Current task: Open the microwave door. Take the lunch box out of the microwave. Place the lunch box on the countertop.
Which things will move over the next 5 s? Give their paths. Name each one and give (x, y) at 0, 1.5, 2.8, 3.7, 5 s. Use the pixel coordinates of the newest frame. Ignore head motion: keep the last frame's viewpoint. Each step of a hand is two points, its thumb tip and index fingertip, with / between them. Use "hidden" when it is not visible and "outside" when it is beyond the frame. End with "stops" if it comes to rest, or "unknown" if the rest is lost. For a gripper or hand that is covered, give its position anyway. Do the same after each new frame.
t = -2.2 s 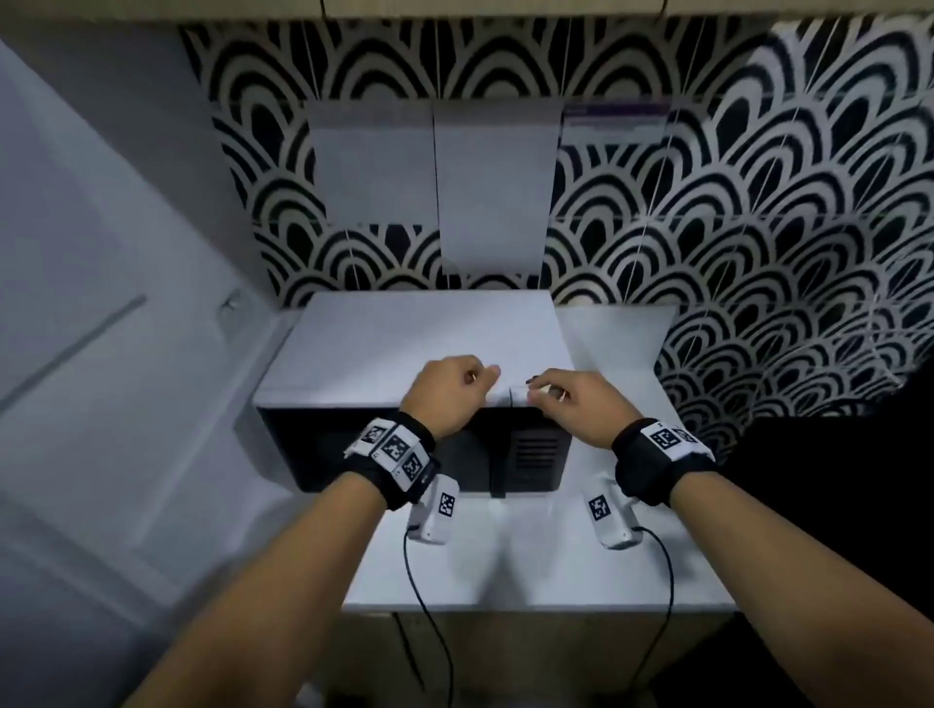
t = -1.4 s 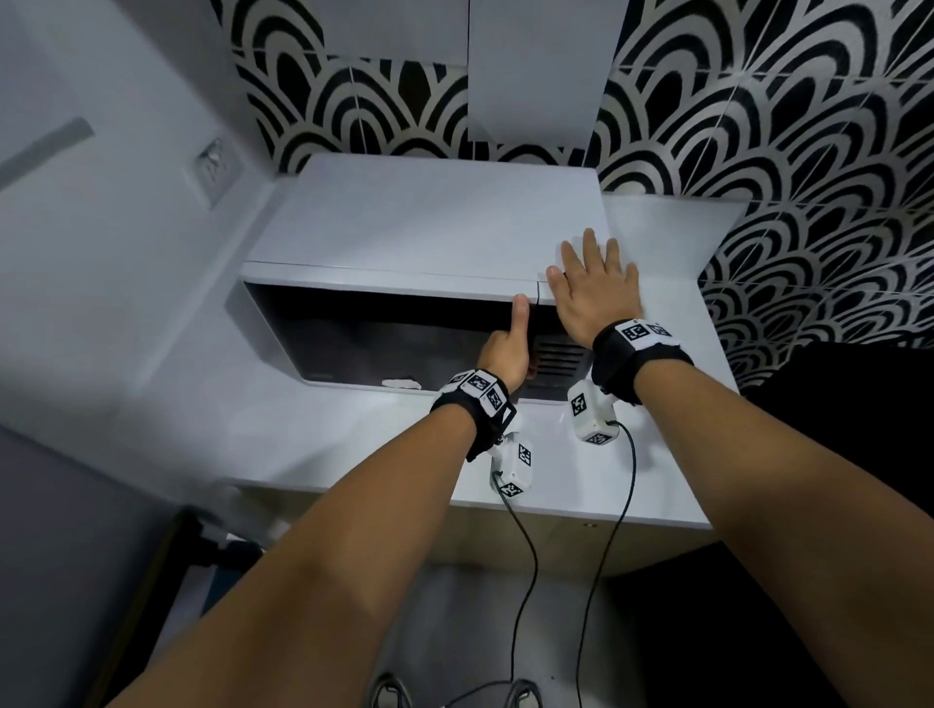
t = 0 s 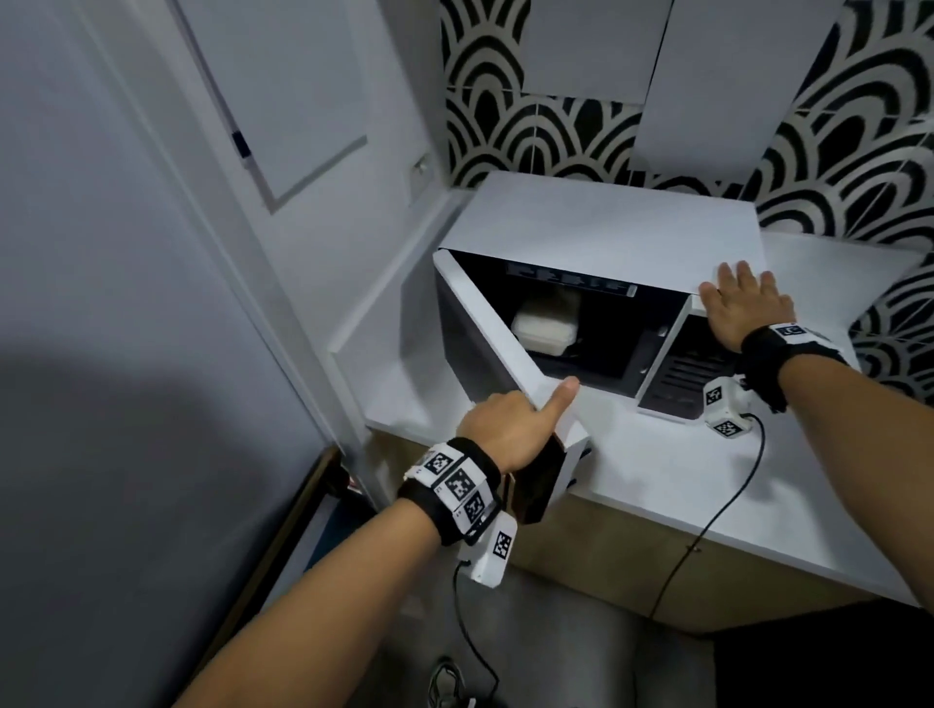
black microwave door with white trim: (493, 372) (382, 428) (366, 383) stops
translucent lunch box of rice: (547, 321) (547, 321) (547, 331) (670, 432) (821, 364)
left hand: (578, 381)/(539, 444) (490, 299)/(479, 283) (523, 322)/(521, 325) (643, 381)/(638, 393) (781, 336)/(771, 341)
right hand: (705, 288)/(723, 268) (708, 288)/(724, 271) (562, 336)/(565, 350) (731, 436)/(710, 442) (884, 364)/(864, 374)

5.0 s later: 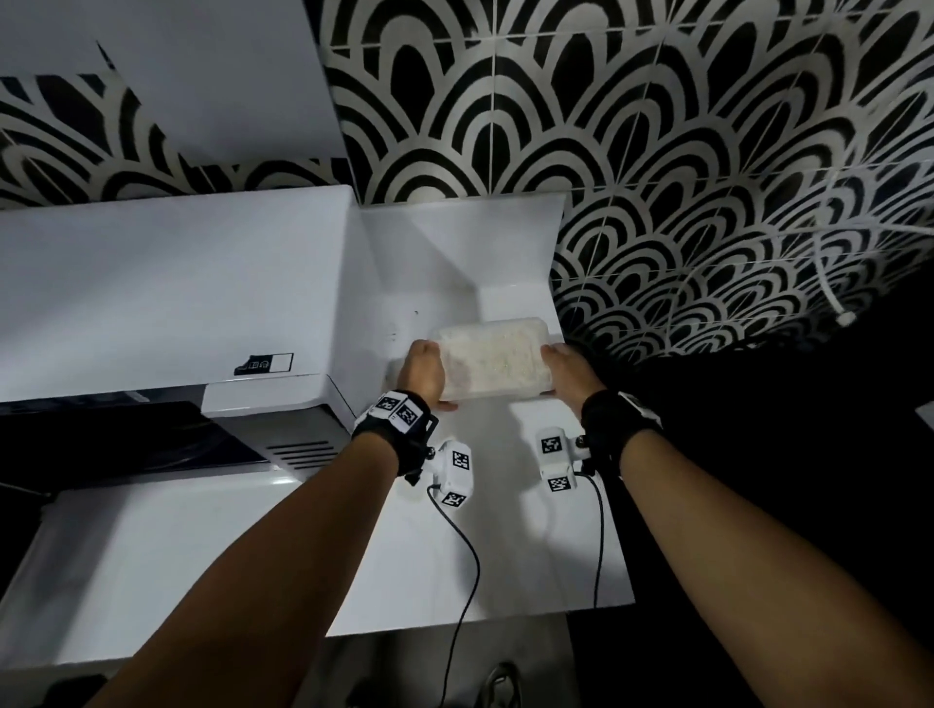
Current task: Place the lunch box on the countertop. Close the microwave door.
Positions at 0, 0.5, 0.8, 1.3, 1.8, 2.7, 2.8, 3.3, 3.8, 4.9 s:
black microwave door with white trim: (12, 533) (12, 533) (12, 533) (12, 533) (12, 533) (12, 533) (12, 533) (85, 515) (150, 476) (249, 395)
translucent lunch box of rice: (493, 359) (482, 346) (483, 345) (483, 346) (476, 344) (396, 410) stops
left hand: (435, 347)/(439, 348) (430, 343)/(432, 343) (437, 349)/(434, 349) (432, 345)/(433, 350) (458, 346)/(440, 314) outside outside outside outside (148, 531)/(182, 581)
right hand: (541, 348)/(533, 360) (527, 337)/(523, 355) (524, 335)/(518, 350) (523, 335)/(519, 349) (513, 333)/(535, 321) (95, 487)/(144, 434) (38, 507)/(118, 436) (120, 461)/(205, 378) (142, 443)/(241, 362) (188, 420)/(245, 359)

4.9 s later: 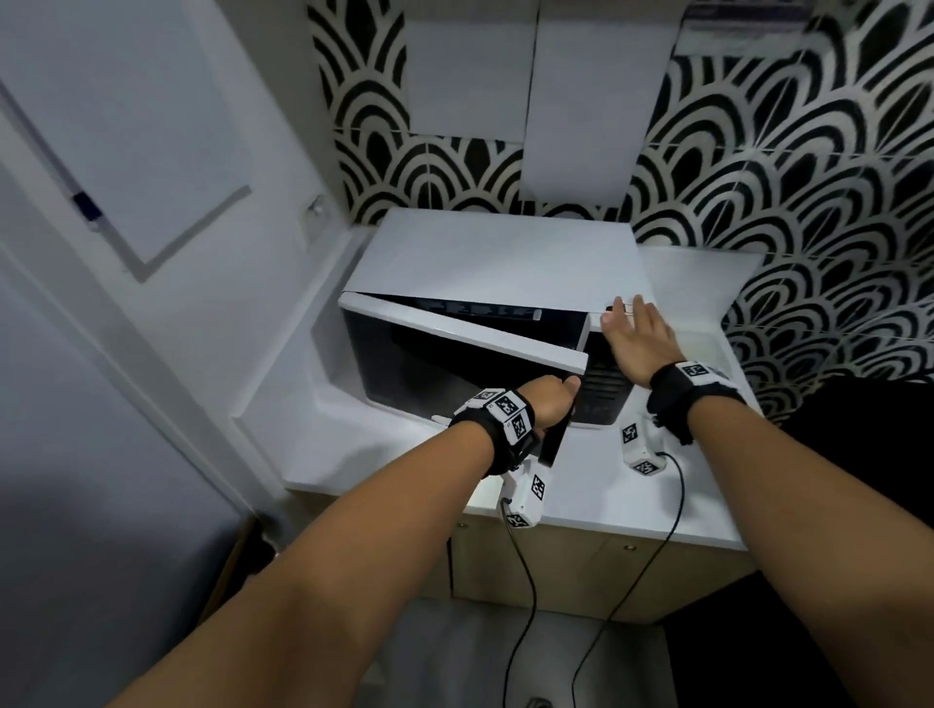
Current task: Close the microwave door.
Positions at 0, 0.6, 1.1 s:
left hand: (575, 377)/(568, 420) (579, 345)/(571, 369) (583, 334)/(568, 365)

